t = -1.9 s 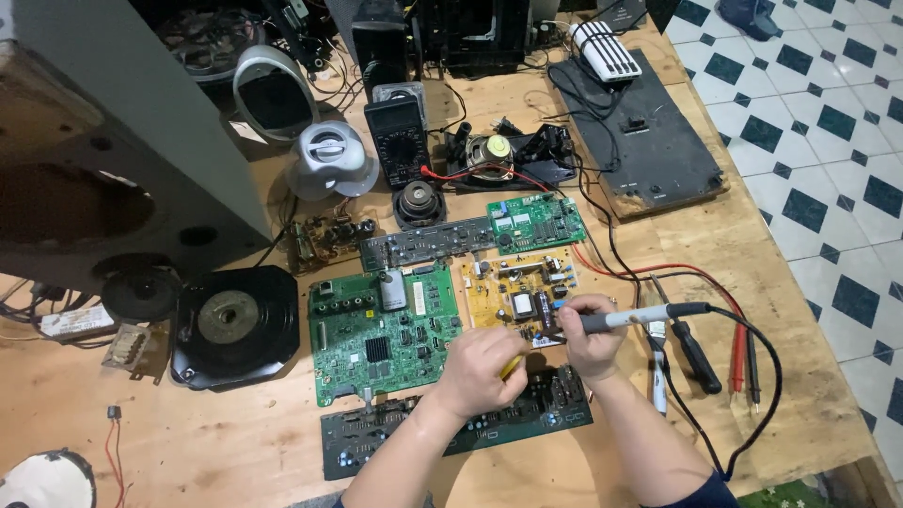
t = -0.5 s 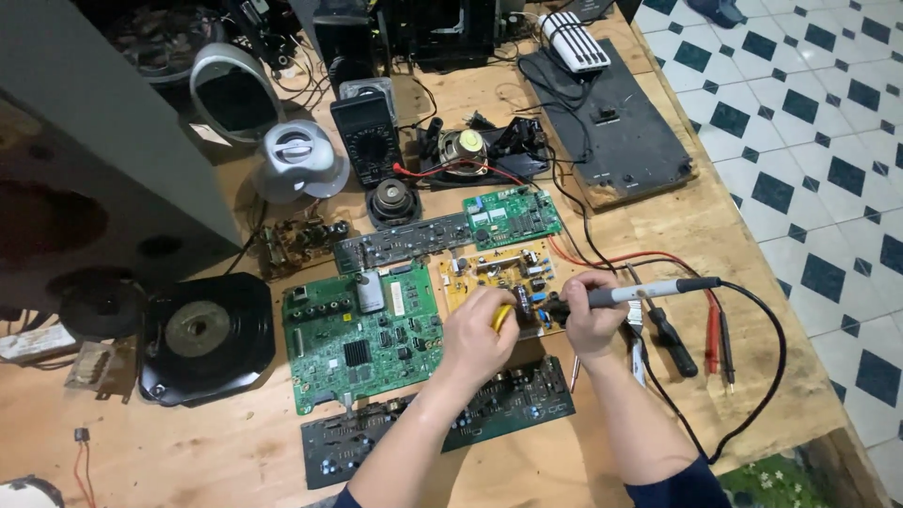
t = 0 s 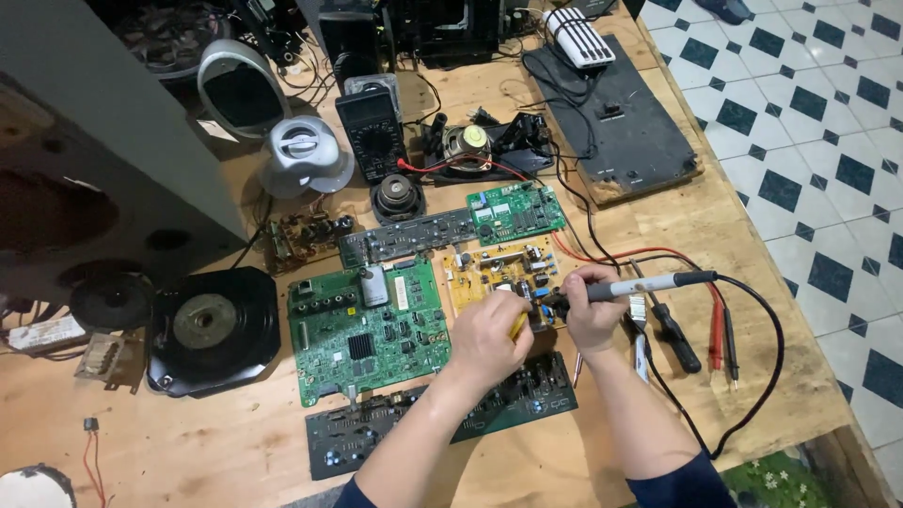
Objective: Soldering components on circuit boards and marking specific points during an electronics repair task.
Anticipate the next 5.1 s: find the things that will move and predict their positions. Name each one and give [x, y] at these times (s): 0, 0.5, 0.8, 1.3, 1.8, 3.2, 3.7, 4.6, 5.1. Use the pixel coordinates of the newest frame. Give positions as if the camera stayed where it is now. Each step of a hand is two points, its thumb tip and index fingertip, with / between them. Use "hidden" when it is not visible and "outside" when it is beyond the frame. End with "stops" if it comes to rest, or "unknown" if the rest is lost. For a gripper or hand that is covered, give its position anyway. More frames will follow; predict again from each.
grey and white soldering iron: [629, 286] [623, 287] [621, 287] [629, 288] [633, 286] [617, 281] [612, 280] [623, 268] [610, 269]
yellow solder wire spool: [518, 325] [524, 334] [525, 332] [520, 328] [518, 332] [525, 342] stops
left hand: [524, 321]/[528, 311] [531, 327]/[534, 317] [530, 324]/[534, 316] [530, 321]/[536, 313] [528, 323]/[534, 317] [540, 337]/[546, 331] [540, 331]/[545, 325] [529, 330]/[537, 326] [536, 331]/[540, 328]

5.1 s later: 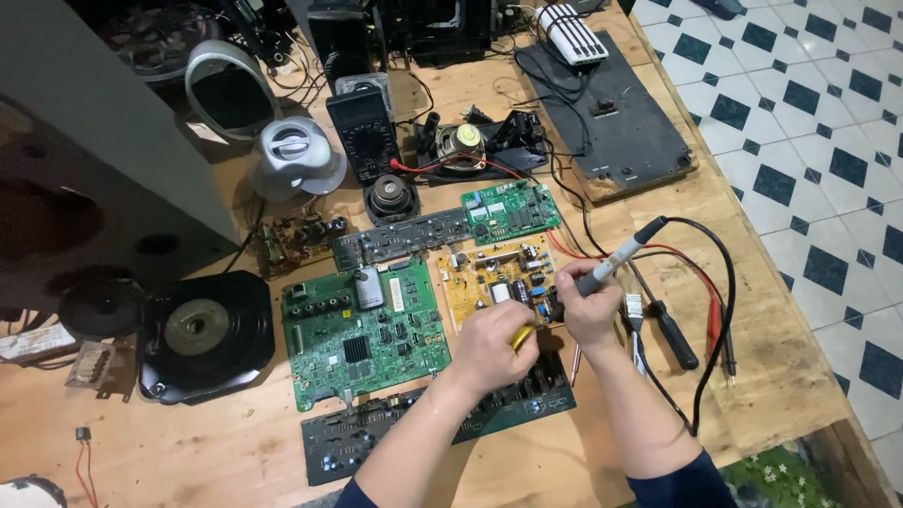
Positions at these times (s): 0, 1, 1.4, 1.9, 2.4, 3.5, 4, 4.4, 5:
grey and white soldering iron: [607, 267] [682, 264] [628, 272] [638, 272] [630, 280] [648, 263] [696, 266] [652, 269] [643, 270]
yellow solder wire spool: [521, 337] [509, 315] [505, 314] [514, 320] [523, 326] [504, 315] [493, 308] [506, 317] [508, 320]
left hand: [533, 331]/[537, 327] [523, 310]/[531, 300] [509, 301]/[512, 290] [521, 309]/[522, 294] [529, 312]/[533, 299] [512, 302]/[517, 288] [499, 295]/[509, 284] [514, 310]/[525, 301] [516, 312]/[525, 304]
right hand: [556, 271]/[557, 276] [630, 249]/[624, 255] [565, 293]/[564, 270] [564, 286]/[572, 276] [554, 294]/[563, 290] [582, 274]/[590, 276] [628, 249]/[633, 257] [589, 259]/[592, 264] [583, 259]/[584, 266]

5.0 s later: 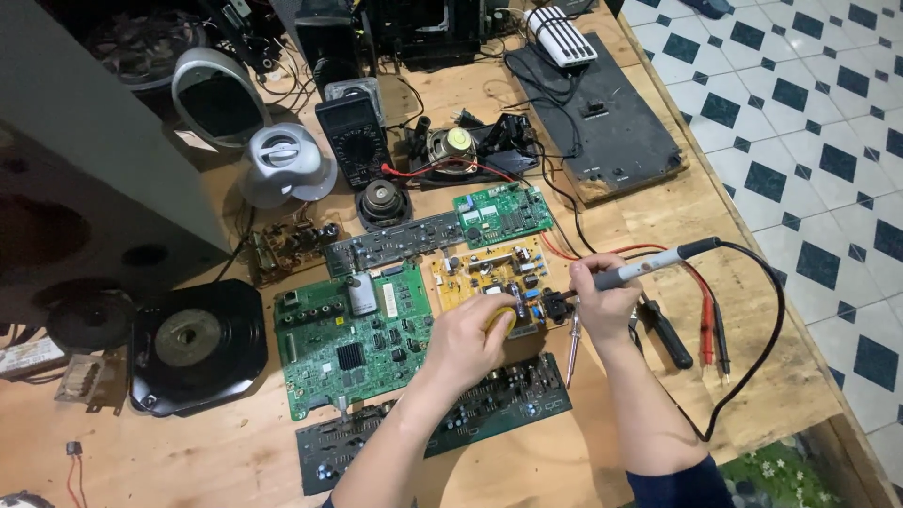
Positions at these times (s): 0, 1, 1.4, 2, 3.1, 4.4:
grey and white soldering iron: [635, 270] [622, 275] [636, 278] [635, 274] [674, 268] [634, 293]
yellow solder wire spool: [501, 322] [503, 324] [499, 322] hidden [473, 314] [238, 405]
left hand: [509, 314]/[517, 305] [512, 318]/[521, 311] [509, 316]/[518, 307] [513, 315]/[518, 304] [478, 300]/[490, 290] [244, 392]/[249, 375]
right hand: [575, 260]/[576, 267] [567, 267]/[570, 273] [573, 266]/[574, 268] [573, 257]/[577, 265] [624, 253]/[612, 259] [561, 290]/[558, 296]

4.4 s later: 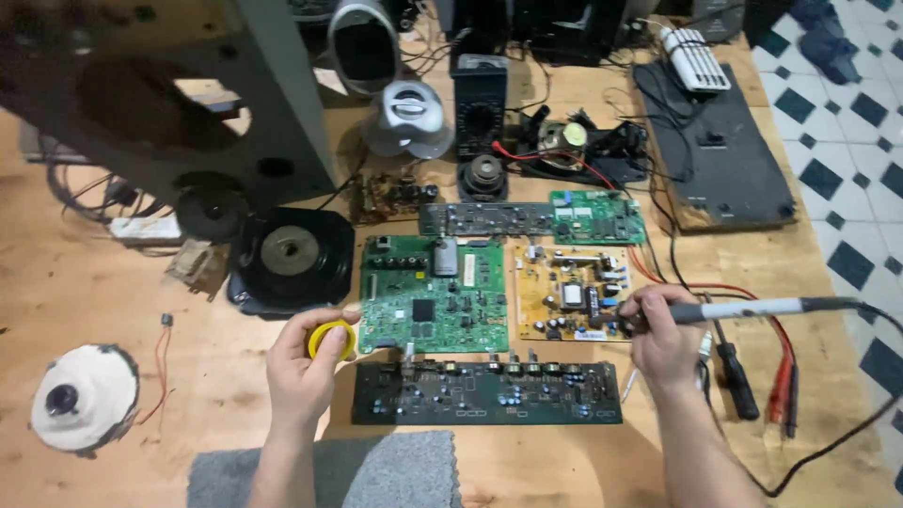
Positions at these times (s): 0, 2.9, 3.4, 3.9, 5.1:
grey and white soldering iron: [731, 309] hidden hidden [539, 398] [475, 396]
yellow solder wire spool: [332, 340] [302, 389] [302, 386] [285, 396] [291, 390]
left hand: [339, 329]/[344, 315] [327, 385]/[324, 370] [326, 383]/[324, 368] [302, 393]/[309, 384] [308, 390]/[313, 381]

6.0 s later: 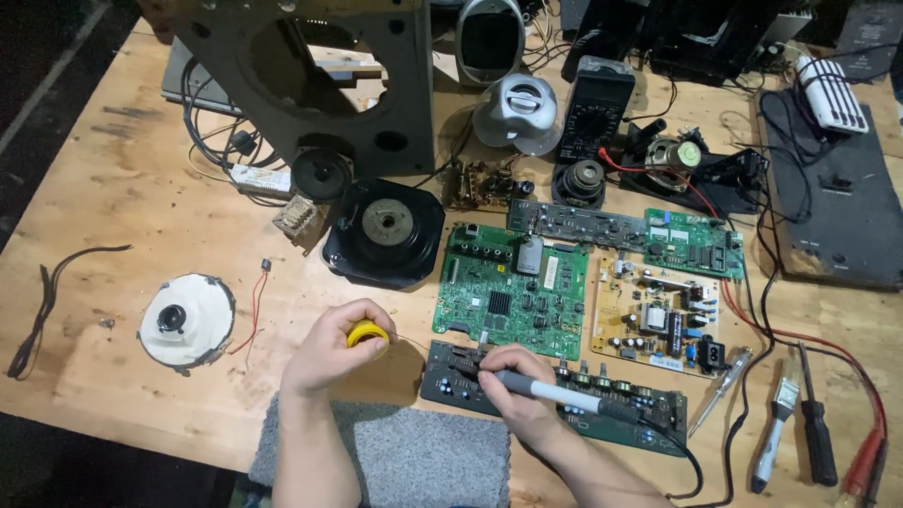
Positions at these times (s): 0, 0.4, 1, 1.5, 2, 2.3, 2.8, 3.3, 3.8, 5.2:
yellow solder wire spool: [367, 337] [370, 337] [379, 336] [377, 336] [380, 336] [386, 337] stops
left hand: [383, 343]/[389, 336] [387, 342]/[392, 335] [395, 341]/[400, 334] [396, 341]/[400, 335] [398, 341]/[401, 333] [402, 342]/[406, 336] stops
right hand: [479, 374]/[483, 372] [478, 375]/[483, 376] [486, 368]/[491, 369] [486, 372]/[491, 376] [493, 372]/[496, 376] [493, 369]/[497, 373] [487, 369]/[492, 375] [497, 370]/[499, 373] stops

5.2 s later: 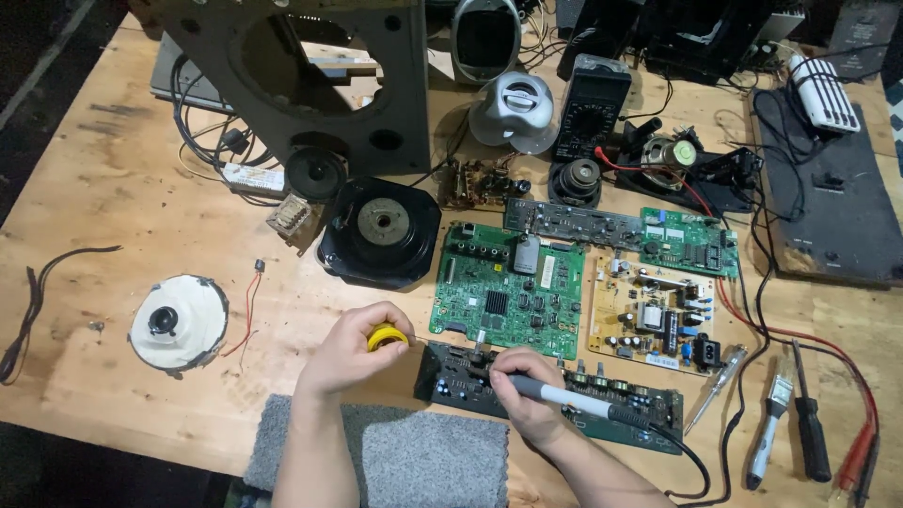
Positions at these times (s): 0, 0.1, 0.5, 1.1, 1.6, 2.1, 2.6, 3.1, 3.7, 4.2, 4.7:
grey and white soldering iron: [555, 394] [557, 395] [557, 395] [555, 394] [568, 417] [573, 416] [577, 416] [574, 412] [567, 410] [561, 422] [567, 415]
right hand: [493, 372]/[495, 375] [496, 371]/[497, 374] [497, 371]/[497, 373] [497, 367]/[496, 370] [536, 435]/[490, 419] outside [517, 394]/[521, 386] [512, 389]/[515, 383] [502, 391]/[505, 378] [497, 397]/[497, 385] [505, 394]/[508, 384]

